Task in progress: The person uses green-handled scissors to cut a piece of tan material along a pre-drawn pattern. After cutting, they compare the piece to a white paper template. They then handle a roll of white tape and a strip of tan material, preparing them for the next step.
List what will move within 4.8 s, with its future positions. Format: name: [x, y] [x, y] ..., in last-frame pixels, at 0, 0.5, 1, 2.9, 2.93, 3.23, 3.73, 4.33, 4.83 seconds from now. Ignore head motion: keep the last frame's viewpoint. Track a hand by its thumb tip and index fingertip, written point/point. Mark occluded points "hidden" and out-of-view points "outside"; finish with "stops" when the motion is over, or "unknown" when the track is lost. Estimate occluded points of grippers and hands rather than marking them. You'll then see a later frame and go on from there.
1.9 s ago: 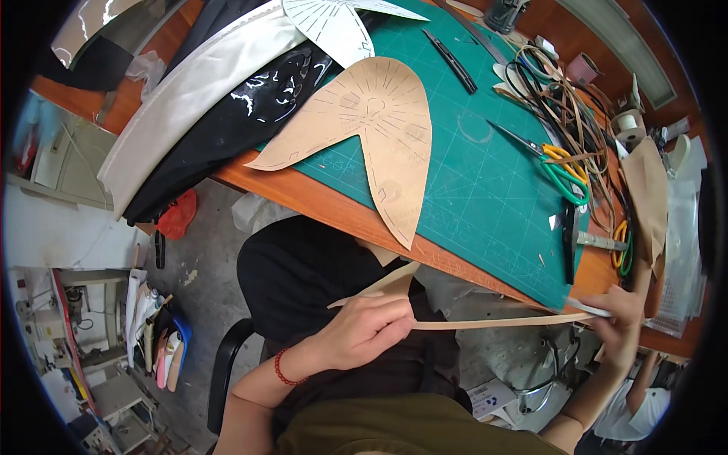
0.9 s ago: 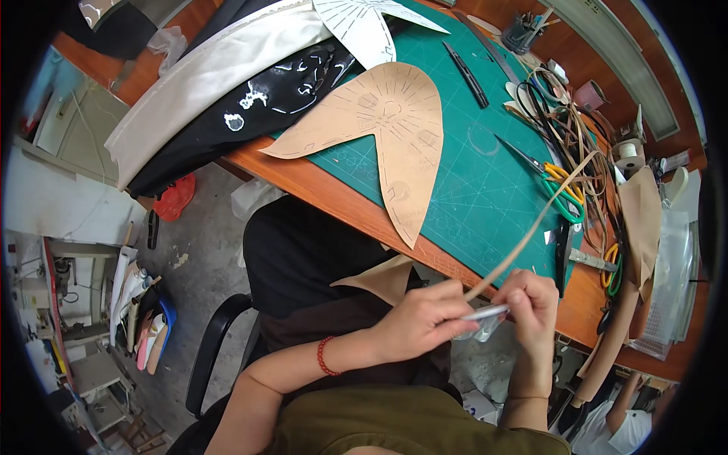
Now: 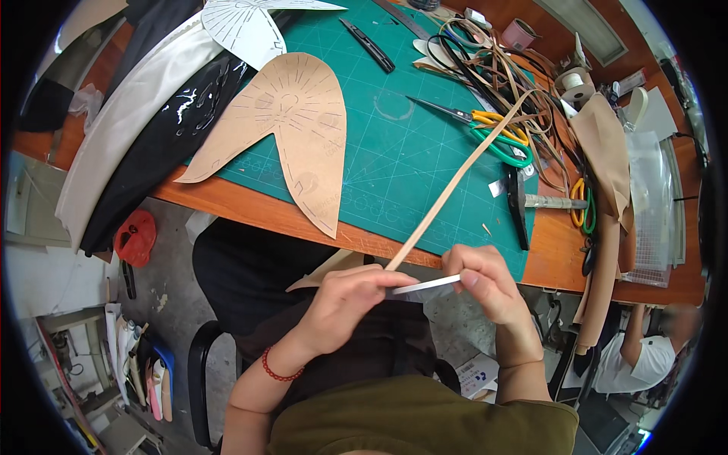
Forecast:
white tape roll: [427, 287] [443, 288] [428, 290] [428, 293] [430, 295] [426, 290] [426, 294] [438, 298] [462, 281]
long thin tan strip: [458, 176] [464, 179] [461, 178] [465, 192] [464, 195] [457, 188] [458, 190] stops
left hand: [387, 286]/[408, 285] [414, 299]/[415, 298] [416, 306]/[419, 292] [398, 304]/[402, 299] [394, 306]/[399, 302] [393, 305]/[400, 289] [395, 307]/[402, 296] [400, 309]/[414, 299] [413, 303]/[406, 301]
right hand: [465, 275]/[463, 286] [477, 281]/[467, 289] [446, 302]/[448, 297] [452, 303]/[445, 304] [464, 301]/[453, 305] [457, 303]/[452, 306] [448, 311]/[437, 311] [464, 328]/[458, 318] [438, 325]/[446, 240]

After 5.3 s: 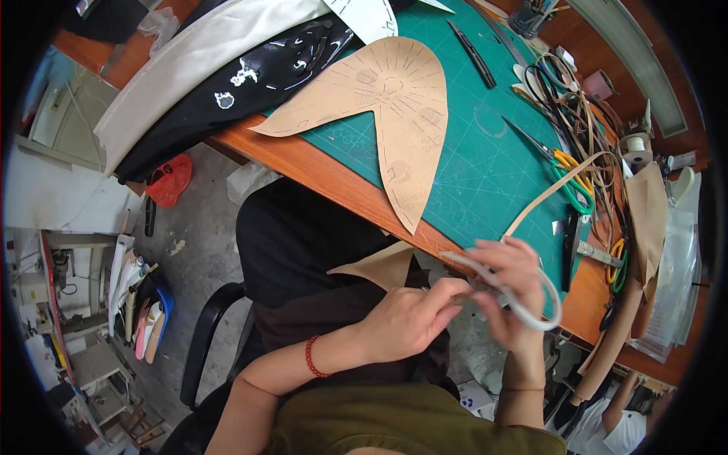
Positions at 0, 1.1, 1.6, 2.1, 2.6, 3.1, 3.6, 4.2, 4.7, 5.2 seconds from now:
white tape roll: [527, 297] [511, 275] [516, 252] [508, 253] [495, 248] [476, 229] [496, 248] [498, 245] [498, 249] [490, 250]
long thin tan strip: [537, 201] [556, 238] [545, 253] [548, 255] [552, 243] stops
tan V-shaped marked piece: [386, 98] [386, 98] [386, 98] [379, 104] [431, 84] [413, 77] [415, 80] [432, 89] [442, 92] [453, 95]
left hand: [453, 307]/[459, 284] [412, 287]/[424, 278] [349, 95]/[345, 76] [350, 103]/[337, 76] [370, 84]/[394, 57] [309, 86]/[360, 47] [293, 81]/[365, 49] [272, 57]/[397, 33] unknown
right hand: [491, 287]/[509, 276] [449, 287]/[473, 292] [465, 254]/[483, 264] [455, 247]/[471, 256] [440, 245]/[466, 251] [433, 246]/[455, 241] [441, 267]/[476, 258] [450, 267]/[481, 269] [450, 268]/[481, 272] [440, 264]/[476, 267]

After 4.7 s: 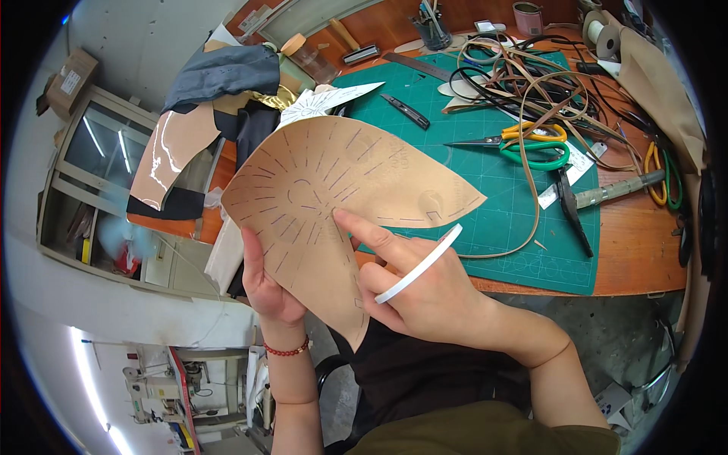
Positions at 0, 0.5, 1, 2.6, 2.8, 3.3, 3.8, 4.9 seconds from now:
white tape roll: [419, 264] [420, 266] [425, 257] [576, 230] [523, 265] [545, 274] [533, 268] [527, 252]
long thin tan strip: [536, 216] [536, 216] [536, 216] [536, 216] [541, 220] [553, 215] [538, 210] [542, 196]
tan V-shaped marked piece: [325, 199] [326, 199] [329, 194] [336, 197] [351, 195] [369, 197] stops
right hand: [378, 289]/[399, 285] [381, 289]/[396, 284] [382, 278]/[399, 271] [511, 206]/[529, 190] [481, 261]/[478, 247] [499, 276]/[501, 271] [492, 291]/[492, 283] [484, 262]/[489, 248]

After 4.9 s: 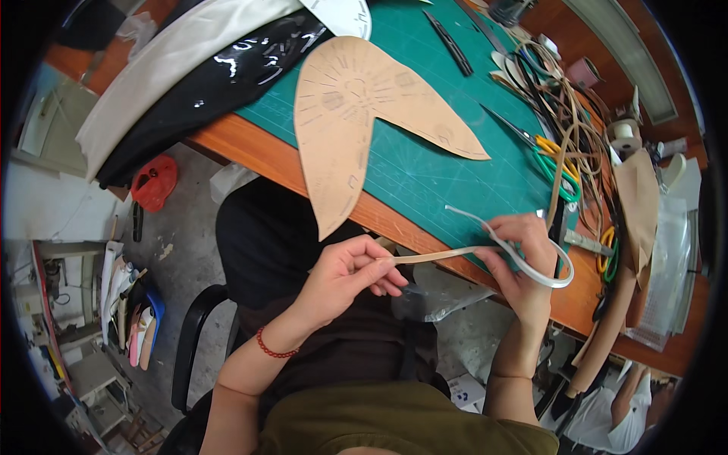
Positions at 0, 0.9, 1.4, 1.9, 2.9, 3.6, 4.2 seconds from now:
white tape roll: [540, 263] [528, 270] [524, 260] [503, 266] [496, 261] [504, 257] [488, 259]
long thin tan strip: [552, 216] [541, 228] [549, 219] [546, 235] [547, 240] [545, 244] [545, 247]
left hand: [388, 260]/[392, 267] [390, 270]/[403, 260] [401, 269]/[409, 259] [401, 259]/[399, 250] [402, 263]/[411, 252] [403, 271]/[412, 259] [403, 271]/[408, 258]
right hand: [482, 249]/[501, 239] [464, 263]/[487, 249] [459, 259]/[484, 271] [442, 263]/[465, 278] [438, 272]/[463, 279] [447, 270]/[469, 278] [439, 266]/[454, 275]

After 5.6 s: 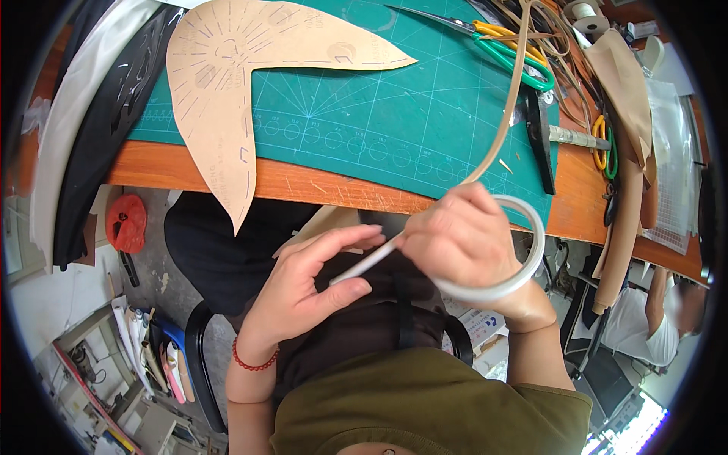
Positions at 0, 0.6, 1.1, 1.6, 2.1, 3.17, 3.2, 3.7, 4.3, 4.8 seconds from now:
white tape roll: [489, 248] [511, 176] [504, 169] [464, 227] [503, 164] [449, 323] [452, 329] [509, 184] [486, 179] [479, 198]
long thin tan strip: [496, 148] [465, 127] [468, 119] [451, 134] [472, 123] [464, 150] [456, 141] [445, 130] [448, 121] [439, 130]
left hand: [367, 268]/[378, 236] [370, 251]/[386, 254] [363, 253]/[381, 255] [381, 253]/[396, 242] [374, 254]/[396, 244] [397, 229]/[412, 255] [399, 228]/[414, 253] [386, 247]/[404, 255] [370, 238]/[389, 270] [367, 235]/[380, 273]
right hand: [418, 253]/[419, 246] [442, 193]/[454, 187] [431, 188]/[450, 181] [398, 242]/[406, 236] [436, 182]/[445, 174] [411, 344]/[402, 345] [417, 358]/[404, 360] [433, 198]/[454, 193] [413, 186]/[426, 182] [409, 199]/[422, 193]

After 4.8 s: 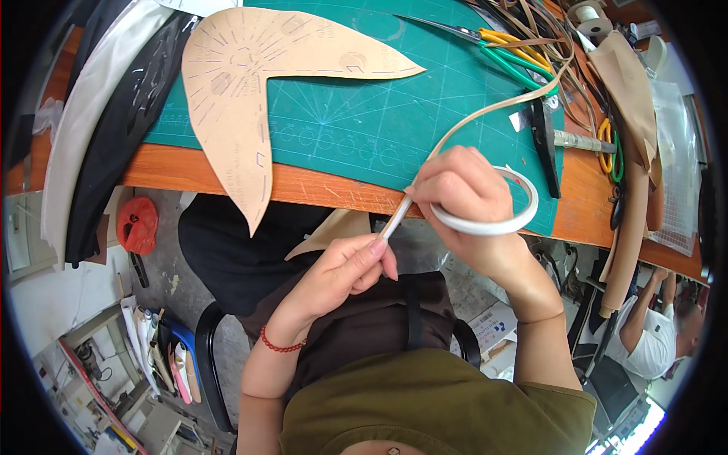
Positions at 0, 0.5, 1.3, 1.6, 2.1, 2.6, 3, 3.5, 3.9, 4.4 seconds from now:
white tape roll: [485, 201] [475, 239] [499, 176] [500, 180] [470, 234] [497, 185] [491, 193] [493, 202] [494, 202] [497, 197]
long thin tan strip: [447, 136] [463, 164] [424, 190] [423, 188] [434, 175] [422, 204] [415, 210] [413, 210] [409, 216] [403, 222]
left hand: [377, 238]/[390, 274] [399, 243]/[416, 241] [375, 237]/[389, 237] [373, 238]/[387, 236] [391, 243]/[399, 246] [380, 245]/[396, 255] [377, 245]/[393, 255] [358, 262]/[375, 269] [340, 276]/[355, 281] [305, 306]/[319, 312]
right hand: [418, 203]/[430, 197] [411, 244]/[411, 235] [440, 188]/[445, 182] [439, 187]/[449, 182] [415, 240]/[421, 231] [440, 200]/[448, 191] [436, 204]/[443, 191] [437, 196]/[444, 185] stops

